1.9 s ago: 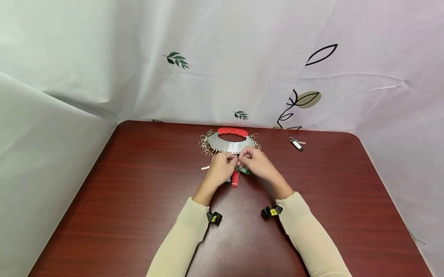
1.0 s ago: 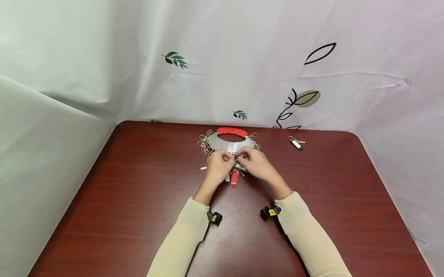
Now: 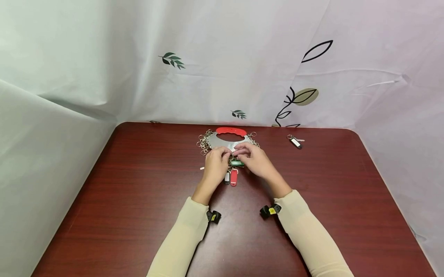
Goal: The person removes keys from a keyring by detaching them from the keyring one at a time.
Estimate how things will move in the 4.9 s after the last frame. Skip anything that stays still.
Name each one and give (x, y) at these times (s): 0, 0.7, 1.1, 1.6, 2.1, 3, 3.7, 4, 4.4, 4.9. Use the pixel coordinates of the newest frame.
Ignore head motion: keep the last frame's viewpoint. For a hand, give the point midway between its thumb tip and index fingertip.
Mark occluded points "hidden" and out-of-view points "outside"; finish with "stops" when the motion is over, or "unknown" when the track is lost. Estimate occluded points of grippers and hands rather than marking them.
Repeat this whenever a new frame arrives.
key with green tag: (237, 163) (239, 163) (241, 167) (231, 175) (234, 173) (237, 166) stops

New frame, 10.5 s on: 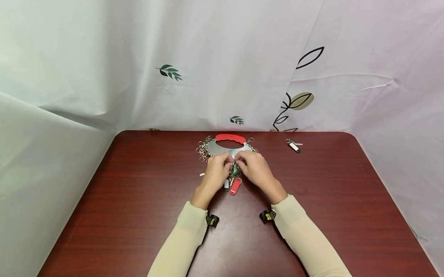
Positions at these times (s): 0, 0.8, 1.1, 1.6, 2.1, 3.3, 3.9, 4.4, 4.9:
key with green tag: (236, 169) (236, 168) (236, 168) (235, 169) (235, 169) (245, 162) (258, 155) (286, 156) (310, 155)
left hand: (229, 164) (229, 165) (229, 165) (228, 164) (229, 164) (237, 173) (225, 165) (200, 166) (184, 171)
right hand: (234, 162) (237, 160) (238, 161) (232, 160) (233, 163) (248, 149) (263, 144) (293, 140) (315, 141)

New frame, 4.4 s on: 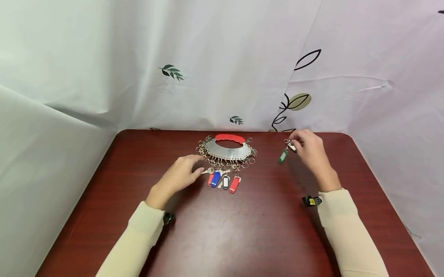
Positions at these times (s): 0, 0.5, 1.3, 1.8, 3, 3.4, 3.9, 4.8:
key with green tag: (284, 155) (307, 154) (292, 158) stops
key with red tag: (235, 183) (235, 183) (235, 183) (235, 183) (235, 183) (235, 183) (235, 183) (244, 184)
left hand: (200, 164) (185, 169) (185, 172) (187, 172) (198, 174) (207, 171) (216, 168) (220, 168)
right hand: (291, 140) (312, 141) (285, 146) (279, 147) (261, 160) (243, 165) (235, 175) (236, 177)

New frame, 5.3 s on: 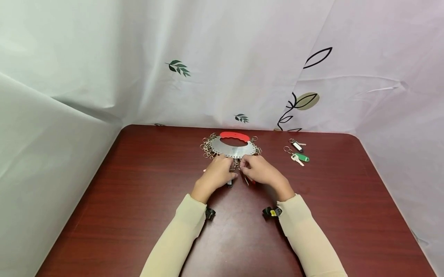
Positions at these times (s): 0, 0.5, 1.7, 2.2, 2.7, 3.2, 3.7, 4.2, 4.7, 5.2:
key with red tag: (250, 180) (250, 180) (245, 176) (242, 177) (239, 176) (240, 176) (242, 173) stops
left hand: (231, 175) (232, 162) (231, 171) (232, 165) (230, 164) stops
right hand: (240, 170) (239, 172) (241, 164) (239, 165) (235, 164) stops

